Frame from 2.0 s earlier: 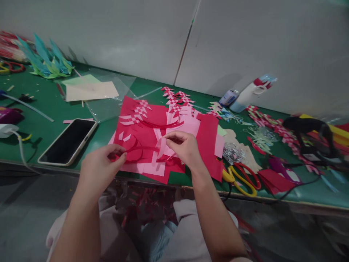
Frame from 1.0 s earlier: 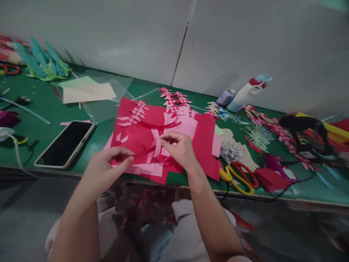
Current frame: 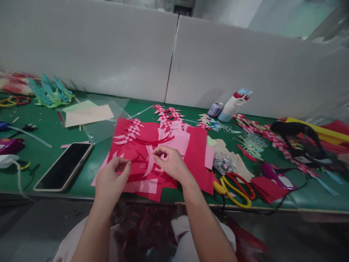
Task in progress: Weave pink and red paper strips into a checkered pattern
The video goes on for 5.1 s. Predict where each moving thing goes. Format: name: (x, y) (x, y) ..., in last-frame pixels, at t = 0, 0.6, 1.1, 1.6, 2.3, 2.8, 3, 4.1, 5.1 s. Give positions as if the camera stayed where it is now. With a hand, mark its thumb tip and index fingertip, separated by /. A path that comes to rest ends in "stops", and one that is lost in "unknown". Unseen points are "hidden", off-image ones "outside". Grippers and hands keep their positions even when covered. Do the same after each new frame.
folded pink paper strip: (150, 164) (151, 164) (152, 166) (150, 164) (144, 169) (140, 169) (142, 163) (135, 174) (141, 164)
long red paper strip: (139, 161) (141, 162) (141, 161) (141, 160) (141, 160) (142, 158) (145, 160) (146, 167) (147, 169)
left hand: (131, 163)/(129, 164) (136, 163)/(133, 165) (135, 163)/(130, 165) (138, 163)/(133, 159) (140, 162)/(137, 158) (140, 160)/(138, 157) (145, 162)/(144, 163) (141, 164)/(141, 164) (141, 168)/(138, 170)
right hand: (156, 157)/(152, 157) (156, 154)/(153, 153) (156, 155)/(153, 153) (155, 155)/(152, 154) (149, 160)/(145, 159) (144, 161)/(143, 159) (145, 158)/(144, 157) (147, 163)/(147, 167) (150, 154)/(146, 153)

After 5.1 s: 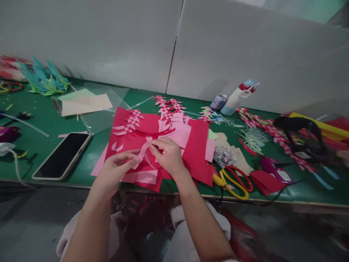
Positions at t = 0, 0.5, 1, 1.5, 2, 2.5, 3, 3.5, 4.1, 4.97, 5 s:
folded pink paper strip: (141, 155) (140, 155) (142, 150) (143, 155) (135, 163) (135, 163) (132, 167) (136, 166) (127, 171) stops
long red paper strip: (147, 160) (146, 165) (149, 167) (149, 166) (148, 166) (149, 166) (148, 166) (148, 168) (136, 171) stops
left hand: (141, 159)/(138, 161) (142, 157)/(139, 157) (141, 158)/(137, 160) (141, 158)/(136, 153) (143, 157)/(142, 156) (143, 157)/(140, 155) (140, 154)/(138, 156) (142, 162)/(138, 165) (128, 171)/(126, 173) (122, 169)/(128, 162) (122, 169)/(128, 163)
right hand: (150, 145)/(146, 144) (148, 147)/(143, 144) (151, 144)/(150, 140) (150, 146)/(149, 145) (144, 152)/(142, 149) (144, 153)/(143, 154) (144, 152)/(142, 154) (147, 149)/(147, 151) (132, 153)/(134, 155) (136, 157)/(134, 158) (136, 158)/(134, 158)

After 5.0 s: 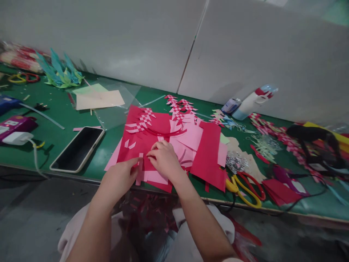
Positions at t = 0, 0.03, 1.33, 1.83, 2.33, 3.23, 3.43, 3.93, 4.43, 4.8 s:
folded pink paper strip: (140, 169) (140, 169) (140, 169) (140, 169) (139, 170) (139, 170) (139, 171) (141, 175) (143, 181) (141, 182)
folded pink paper strip: (161, 139) (161, 139) (161, 139) (161, 139) (161, 144) (162, 142) (173, 137) (170, 150) (157, 166) (151, 174)
long red paper strip: (148, 170) (149, 170) (133, 170) (133, 170) (132, 164) (133, 164) (133, 162) (153, 166) (151, 165) (146, 167)
left hand: (136, 167)/(140, 161) (136, 167)/(140, 161) (130, 152)/(129, 152) (131, 154)/(130, 154) (136, 163)/(132, 166) (133, 156)/(133, 158) (136, 155)/(136, 156) (160, 162)/(162, 151) (159, 165)/(154, 168) (151, 166)/(147, 170)
right hand: (149, 156)/(147, 156) (149, 156)/(147, 156) (166, 146)/(166, 148) (169, 141)/(169, 147) (161, 150)/(162, 148) (165, 144)/(166, 146) (172, 139)/(174, 140) (167, 144)/(175, 145) (163, 158)/(157, 156) (157, 160)/(151, 162)

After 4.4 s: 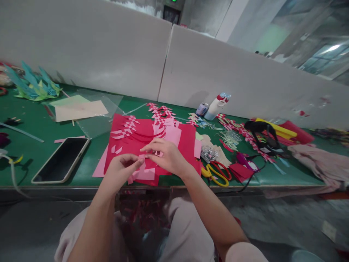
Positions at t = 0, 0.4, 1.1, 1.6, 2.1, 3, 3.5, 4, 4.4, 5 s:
folded pink paper strip: (131, 175) (130, 175) (128, 172) (131, 170) (128, 165) (127, 161) (129, 160) (129, 165) (125, 161) (122, 159)
folded pink paper strip: (142, 162) (137, 168) (156, 161) (146, 171) (150, 166) (148, 164) (141, 170) (135, 169) (148, 158) (166, 154)
long red paper strip: (137, 161) (133, 162) (136, 158) (138, 156) (140, 162) (137, 159) (135, 155) (136, 151) (136, 146) (140, 146)
left hand: (144, 160)/(140, 165) (137, 162)/(134, 167) (124, 160)/(124, 159) (135, 157)/(130, 155) (134, 155)/(129, 151) (133, 149)/(125, 146) (136, 151)/(130, 150) (136, 152)/(131, 152) (128, 148)/(123, 149) (123, 148)/(118, 147)
right hand: (146, 155)/(142, 153) (141, 156)/(136, 158) (151, 148)/(147, 149) (146, 157)/(142, 160) (148, 153)/(145, 155) (147, 151)/(143, 152) (143, 153)/(141, 155) (139, 153)/(136, 156) (147, 145)/(144, 145) (158, 147)/(156, 146)

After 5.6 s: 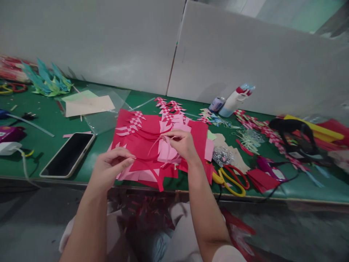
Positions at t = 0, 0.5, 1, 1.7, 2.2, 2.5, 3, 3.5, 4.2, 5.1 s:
folded pink paper strip: (125, 170) (128, 170) (127, 171) (127, 172) (127, 169) (125, 166) (128, 165) (127, 167) (133, 164) (133, 164)
folded pink paper strip: (165, 147) (159, 146) (167, 143) (174, 143) (151, 152) (146, 155) (144, 165) (133, 163) (139, 162) (138, 162)
long red paper strip: (146, 159) (146, 158) (146, 160) (147, 160) (141, 155) (137, 151) (137, 151) (137, 149) (140, 151) (140, 151)
left hand: (134, 160)/(131, 159) (136, 160)/(133, 159) (134, 162)/(130, 160) (135, 161)/(131, 159) (134, 157)/(130, 155) (133, 151)/(128, 151) (135, 149)/(131, 150) (133, 150)/(130, 151) (137, 154)/(135, 153) (139, 151)/(136, 151)
right hand: (162, 138)/(161, 136) (158, 138)/(151, 138) (165, 133)/(161, 132) (169, 131)/(166, 130) (153, 143)/(147, 143) (149, 148)/(144, 148) (146, 150)/(143, 150) (143, 152)/(142, 150) stops

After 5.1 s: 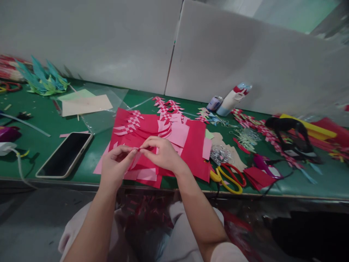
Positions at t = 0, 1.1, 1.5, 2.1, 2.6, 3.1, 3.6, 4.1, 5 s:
folded pink paper strip: (131, 163) (132, 160) (132, 160) (130, 165) (130, 166) (132, 172) (135, 168) stops
folded pink paper strip: (135, 161) (137, 163) (137, 164) (136, 165) (136, 166) (138, 173) (140, 168) stops
long red paper strip: (138, 150) (141, 151) (141, 151) (141, 150) (140, 151) (142, 153) (143, 154) (145, 154) (141, 154)
left hand: (137, 151)/(133, 151) (145, 156)/(140, 158) (145, 156)/(141, 156) (139, 150)/(135, 152) (139, 152)/(135, 154) (142, 155)/(137, 156) (144, 155)/(139, 156) (139, 155)/(136, 154) (140, 155)/(138, 154)
right hand: (142, 150)/(140, 152) (142, 149)/(140, 151) (142, 149)/(140, 152) (142, 150)/(140, 153) (141, 154)/(142, 155) (145, 154)/(144, 157) (146, 154)/(144, 157) (152, 153)/(151, 157) (144, 156)/(143, 156)

